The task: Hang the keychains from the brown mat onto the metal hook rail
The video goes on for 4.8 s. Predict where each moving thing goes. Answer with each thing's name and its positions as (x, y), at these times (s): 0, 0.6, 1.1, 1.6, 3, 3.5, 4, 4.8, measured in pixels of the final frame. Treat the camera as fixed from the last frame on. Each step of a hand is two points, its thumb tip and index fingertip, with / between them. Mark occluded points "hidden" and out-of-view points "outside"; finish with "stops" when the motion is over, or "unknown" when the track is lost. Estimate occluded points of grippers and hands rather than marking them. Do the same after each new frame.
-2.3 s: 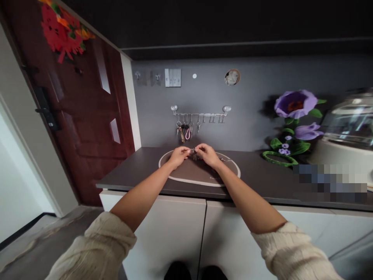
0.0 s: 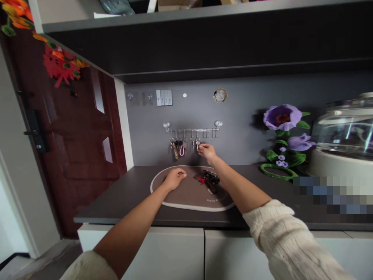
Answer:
keychain with red strap: (200, 180) (200, 180) (200, 179) (198, 174) (193, 165) (194, 164) (198, 163) (204, 156)
left hand: (186, 175)/(187, 176) (191, 178)/(193, 173) (196, 178)/(197, 178) (197, 169)/(196, 169) (190, 160)/(188, 160) (190, 159)/(188, 159) (195, 162)/(191, 161) (198, 165)/(197, 167)
right hand: (199, 146)/(199, 146) (204, 166)/(203, 165) (205, 170)/(203, 170) (206, 170)/(202, 170) (199, 171)/(199, 172) (202, 168)/(201, 168) (206, 161)/(205, 162) (207, 146)/(207, 149)

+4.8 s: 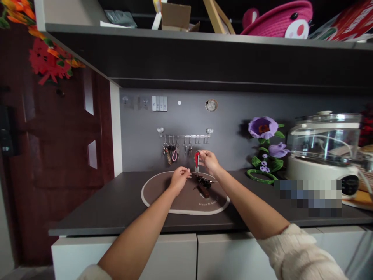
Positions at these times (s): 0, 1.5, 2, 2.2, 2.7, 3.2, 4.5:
keychain with red strap: (197, 160) (194, 151) stops
black key with brown leather strap: (203, 188) (203, 188) (203, 188) (203, 188) (203, 188) (204, 190) (201, 181)
left hand: (191, 169)/(190, 171) (190, 172)/(189, 176) (190, 173)/(189, 176) (190, 175)/(189, 177) (195, 179)/(195, 178) (204, 183)/(203, 186) (198, 168)/(198, 169)
right hand: (200, 150)/(199, 153) (197, 143)/(195, 145) (198, 148)/(198, 148) (200, 152)/(199, 151) (205, 163)/(205, 163) (210, 174)/(209, 175) (207, 173)/(207, 174)

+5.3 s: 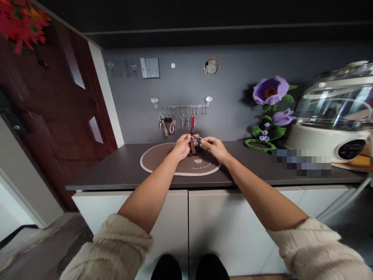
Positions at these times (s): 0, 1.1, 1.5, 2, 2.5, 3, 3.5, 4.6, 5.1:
black key with brown leather strap: (195, 145) (204, 135) (203, 133) (201, 124) (199, 122) (198, 123) stops
left hand: (191, 135)/(191, 136) (198, 138)/(196, 138) (195, 136)/(193, 137) (191, 138)/(191, 140) (191, 140)/(191, 142) (191, 140)/(191, 142) (189, 140)/(189, 142) (191, 144)/(191, 145) (191, 144)/(192, 145)
right hand: (201, 141)/(201, 142) (207, 123)/(206, 126) (206, 120)/(206, 123) (204, 113)/(203, 117) (202, 111)/(201, 115) (201, 113)/(201, 117) (201, 116)/(200, 118) (204, 147)/(203, 147) (205, 147)/(204, 148)

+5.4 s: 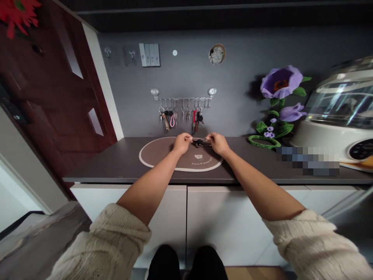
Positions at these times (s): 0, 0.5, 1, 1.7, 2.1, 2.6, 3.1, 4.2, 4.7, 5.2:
black keys with metal clasp ring: (199, 142) (201, 137) (202, 134) (196, 136) (195, 137) (198, 137) (205, 133) (206, 115) stops
left hand: (192, 138)/(193, 139) (194, 137)/(195, 137) (199, 139)/(198, 140) (193, 132)/(193, 132) (195, 129)/(195, 131) (198, 132)/(197, 133) (194, 135)/(195, 138) (192, 136)/(193, 139) stops
right hand: (208, 137)/(206, 139) (208, 132)/(208, 136) (209, 128)/(208, 132) (207, 132)/(208, 137) (201, 134)/(201, 135) (201, 133)/(202, 134) (208, 127)/(208, 129) (209, 106)/(208, 106) (209, 110)/(208, 110) unknown

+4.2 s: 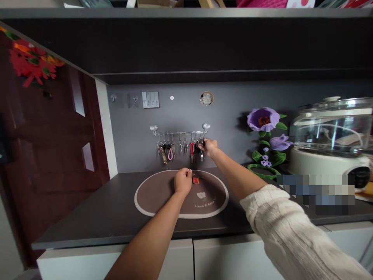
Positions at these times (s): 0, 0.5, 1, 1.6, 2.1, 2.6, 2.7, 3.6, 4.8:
key ring with red tag: (196, 180) (196, 180) (196, 180) (196, 180) (196, 180) (194, 180) (194, 179) (191, 173) (193, 174)

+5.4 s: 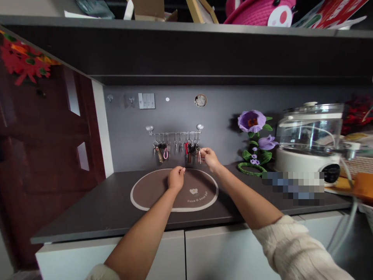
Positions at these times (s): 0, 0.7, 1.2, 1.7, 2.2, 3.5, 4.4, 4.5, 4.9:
keychain with red strap: (186, 149) (186, 149) (186, 149) (186, 149) (186, 149) (187, 147) (191, 140) (190, 138) (184, 177)
black key with brown leather strap: (191, 151) (191, 151) (191, 151) (191, 151) (191, 151) (191, 146) (194, 137) (193, 137) (189, 173)
black keys with metal clasp ring: (195, 149) (195, 149) (195, 149) (195, 149) (195, 149) (196, 146) (197, 131) (196, 129) (185, 165)
key ring with red tag: (200, 156) (201, 142) (201, 146) (198, 145) (198, 145) (199, 144) (201, 129) (198, 127) (187, 157)
key bunch with pink loop and tan strap: (162, 151) (162, 151) (162, 151) (162, 151) (162, 151) (161, 150) (162, 139) (161, 134) (161, 174)
left hand: (184, 169)/(185, 172) (184, 169)/(185, 173) (183, 169)/(184, 173) (184, 169)/(183, 167) (173, 184)/(158, 151) (165, 148)/(153, 144) (166, 132)/(158, 130) (167, 129)/(160, 126) (167, 174)/(167, 167)
right hand: (201, 150)/(200, 152) (201, 139)/(200, 139) (201, 142)/(200, 143) (203, 150)/(203, 151) (190, 175)/(204, 147) (188, 146)/(204, 140) (189, 131)/(202, 126) (188, 132)/(197, 125) (186, 168)/(185, 158)

